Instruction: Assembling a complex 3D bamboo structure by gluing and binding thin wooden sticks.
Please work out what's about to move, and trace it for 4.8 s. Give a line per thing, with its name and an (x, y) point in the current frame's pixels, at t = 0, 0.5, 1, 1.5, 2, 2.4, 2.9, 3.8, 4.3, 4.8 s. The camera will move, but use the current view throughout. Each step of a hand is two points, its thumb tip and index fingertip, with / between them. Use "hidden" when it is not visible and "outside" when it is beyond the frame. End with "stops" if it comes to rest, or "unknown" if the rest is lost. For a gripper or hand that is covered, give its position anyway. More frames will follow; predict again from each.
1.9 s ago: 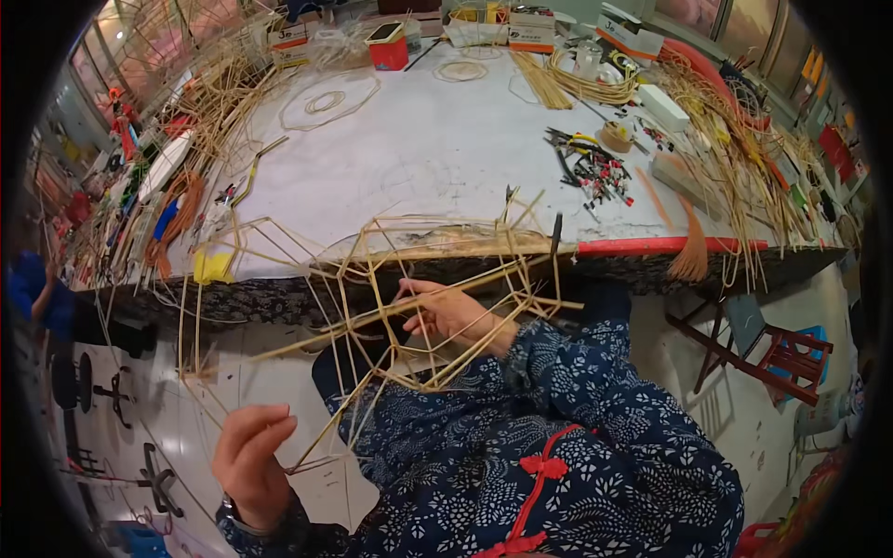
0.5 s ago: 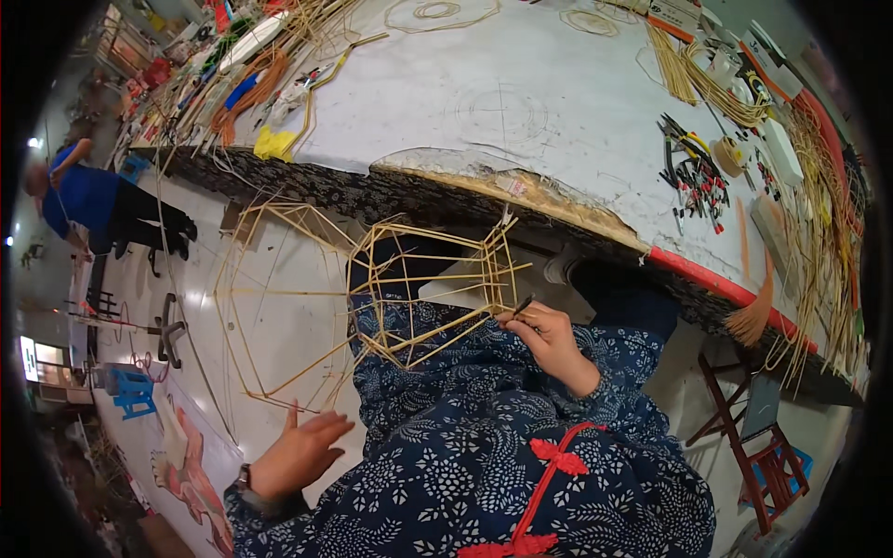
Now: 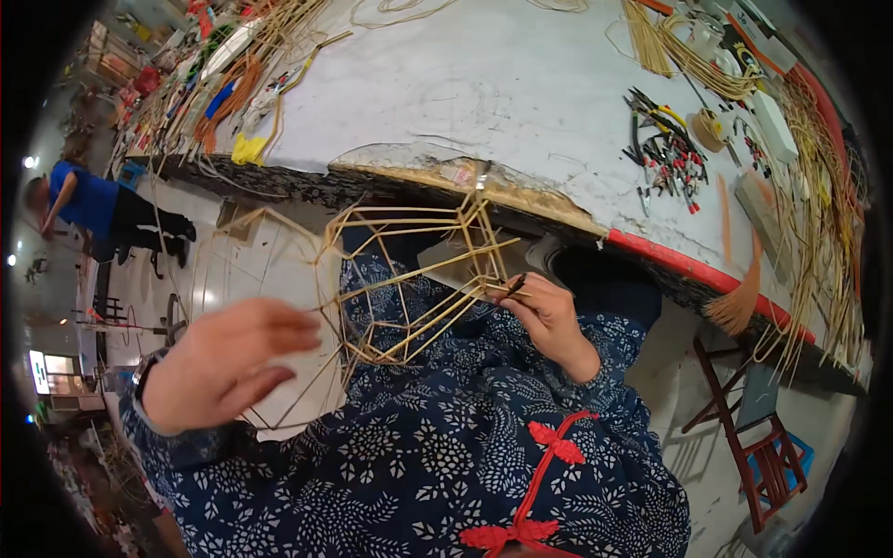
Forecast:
bamboo stick lantern frame: (349, 300) (374, 278) (367, 284) (371, 289) (370, 290) (372, 286) (369, 271) (363, 281) (347, 268) (345, 260)
thin copper-colored binding tie: hidden hidden hidden hidden hidden hidden hidden hidden (477, 315) (473, 283)
left hand: (293, 381)/(313, 346) (243, 337)/(250, 291) (243, 323)/(232, 269) (246, 333)/(238, 287) (245, 337)/(237, 293) (247, 338)/(239, 293) (237, 317)/(233, 282) (223, 308)/(225, 283) (194, 293)/(184, 266) (453, 252)/(462, 233)
right hand: (504, 303)/(497, 296) (508, 320)/(502, 315) (551, 292)/(540, 281) (541, 249)/(517, 260) (548, 259)/(525, 270) (548, 253)/(525, 263) (739, 231)/(744, 232) (584, 268)/(579, 268) (483, 303)/(484, 307) (498, 298)/(496, 299)

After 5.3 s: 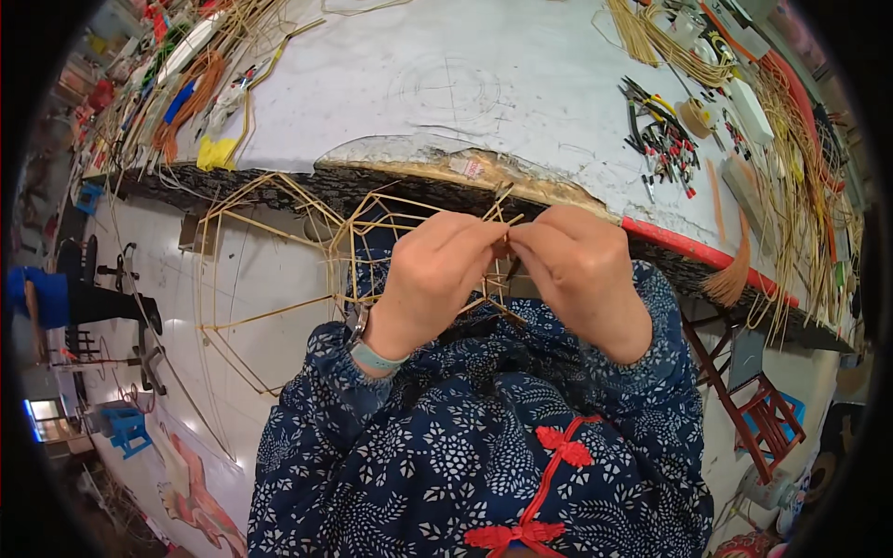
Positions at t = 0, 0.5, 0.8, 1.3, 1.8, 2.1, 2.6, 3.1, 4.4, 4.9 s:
thin copper-colored binding tie: (507, 240) (504, 194) (497, 208) (482, 235) (475, 264) (506, 300) (520, 308) (511, 261) (512, 246) (497, 245)
left hand: (489, 245)/(497, 226) (452, 208)/(456, 177) (485, 245)/(495, 231) (449, 202)/(487, 217) (437, 197)/(481, 199) (455, 222)/(480, 235) (486, 238)/(493, 257) (474, 240)/(504, 222) (474, 226)/(476, 208) (482, 224)/(471, 219)
right hand: (525, 244)/(520, 236) (543, 208)/(545, 203) (528, 233)/(525, 229) (502, 234)/(489, 244) (486, 227)/(474, 239) (506, 245)/(503, 260) (514, 263)/(512, 277) (518, 259)/(516, 274) (539, 257)/(537, 250) (518, 260)/(508, 247)

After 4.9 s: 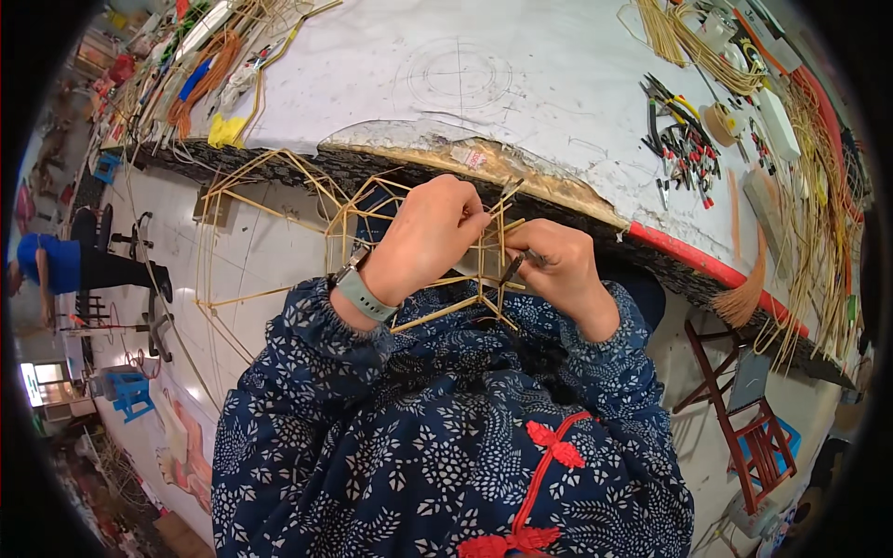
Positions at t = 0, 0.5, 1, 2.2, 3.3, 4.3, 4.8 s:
thin copper-colored binding tie: (497, 240) (512, 239) (509, 239) (495, 215) (511, 224) (503, 213) (506, 221)
left hand: (482, 217)/(472, 210) (504, 225)/(497, 225) (499, 226)/(495, 222) (476, 182)/(486, 186) (505, 222)/(504, 224) (480, 223)/(488, 216) (499, 222)/(500, 218)
right hand: (517, 257)/(508, 244) (537, 253)/(530, 241) (543, 244)/(538, 235) (497, 213)/(490, 217) (530, 232)/(525, 223) (528, 215)/(514, 202) (532, 225)/(528, 210)

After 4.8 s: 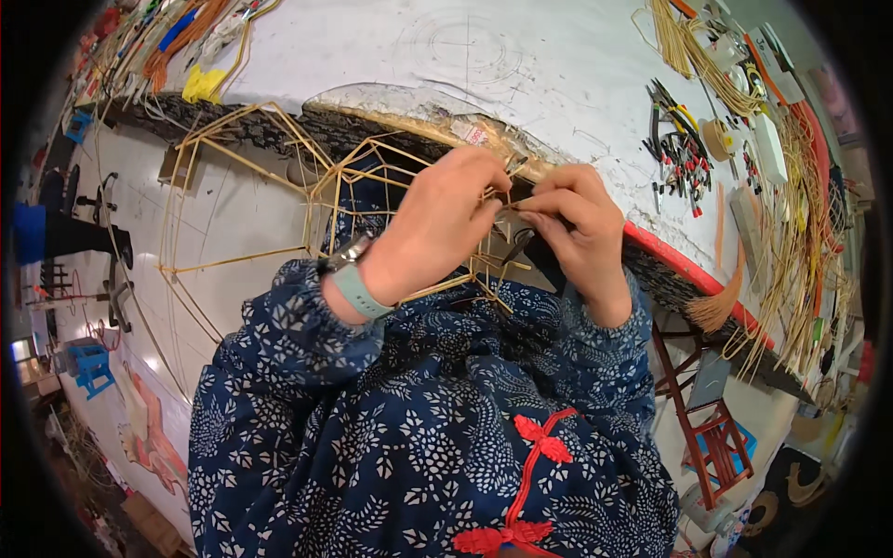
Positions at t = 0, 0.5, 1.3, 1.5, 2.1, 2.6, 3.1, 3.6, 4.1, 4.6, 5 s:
bamboo stick lantern frame: (328, 212) (332, 228) (329, 226) (331, 224) (332, 222) (329, 222) (329, 223) (329, 225) (333, 226) (338, 243) (337, 238)
left hand: (501, 207)/(503, 203) (509, 237)/(505, 236) (504, 242)/(498, 244) (509, 234)/(504, 239) (507, 238)/(503, 238) (506, 235)/(502, 235) (506, 239)/(503, 241) (509, 243)/(508, 243) (507, 248)/(508, 247) (492, 274)/(495, 273) (489, 267)/(491, 270)
right hand: (532, 213)/(533, 198) (538, 244)/(536, 241) (519, 254)/(520, 250) (517, 265)/(517, 259) (513, 271)/(520, 262) (524, 248)/(506, 238) (527, 247)/(502, 248) (532, 225)/(538, 220) (534, 250)/(554, 226) (521, 287)/(544, 254) (523, 277)/(542, 247)

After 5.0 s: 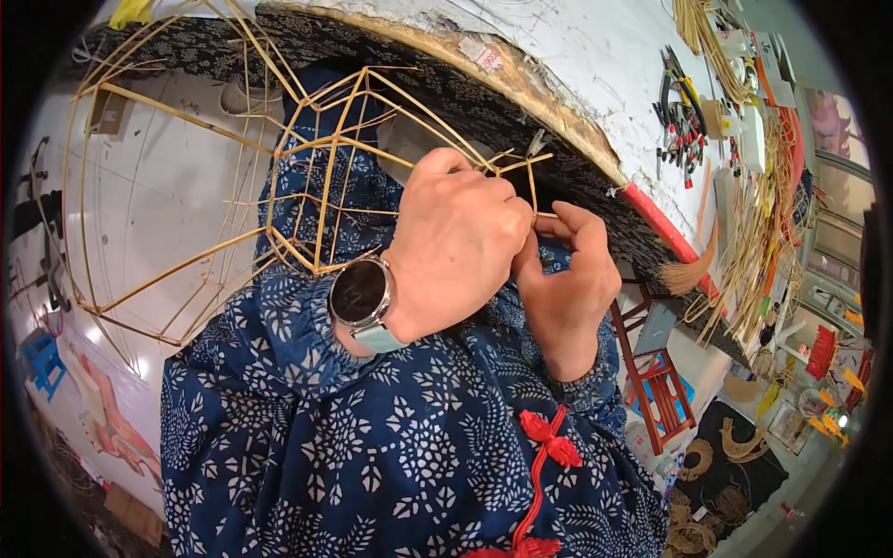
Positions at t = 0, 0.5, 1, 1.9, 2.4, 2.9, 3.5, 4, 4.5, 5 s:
bamboo stick lantern frame: (293, 181) (290, 183) (299, 169) (305, 175) (309, 190) (315, 185) (322, 179) (321, 163) (327, 179) (313, 175)
small white glue bottle: hidden hidden hidden (730, 156) (570, 283) (570, 282) (666, 213) (735, 127) hidden hidden
right hand: (527, 233)/(556, 203) (521, 233)/(551, 201) (637, 190)/(660, 172) (728, 152)/(726, 136) (553, 288)/(566, 254) (554, 284)/(567, 250) (662, 214)/(682, 194) (720, 124)/(733, 132) (712, 243)/(724, 230) (488, 233)/(494, 225)

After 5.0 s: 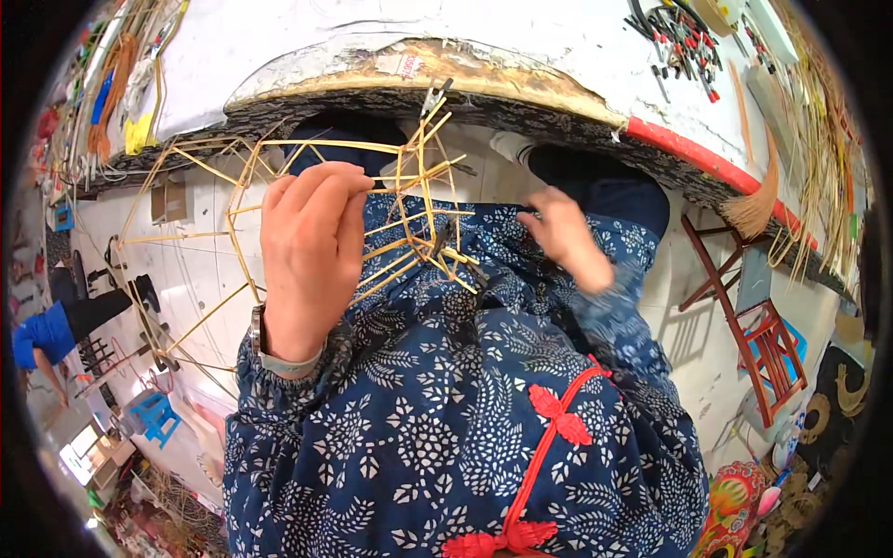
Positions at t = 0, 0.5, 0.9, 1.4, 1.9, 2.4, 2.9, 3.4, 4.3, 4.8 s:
bamboo stick lantern frame: (272, 237) (273, 234) (259, 249) (262, 260) (264, 305) (271, 283) (271, 273) (230, 279) (281, 249) (278, 251)
left hand: (354, 192)/(361, 183) (380, 188)/(390, 176) (369, 201)/(378, 189) (374, 207)/(382, 196) (381, 251)/(390, 244) (395, 236)/(401, 223) (392, 262)/(406, 244) (320, 239)/(326, 213) (223, 199)/(232, 198) (221, 212)/(232, 207)
right hand: (522, 219)/(526, 209) (698, 419)/(693, 418) (672, 458)/(665, 460) (657, 526)/(655, 526) outside (552, 257)/(542, 253) (512, 209)/(471, 210) (469, 229)/(439, 223) (431, 211)/(418, 190) (400, 208)/(385, 203)

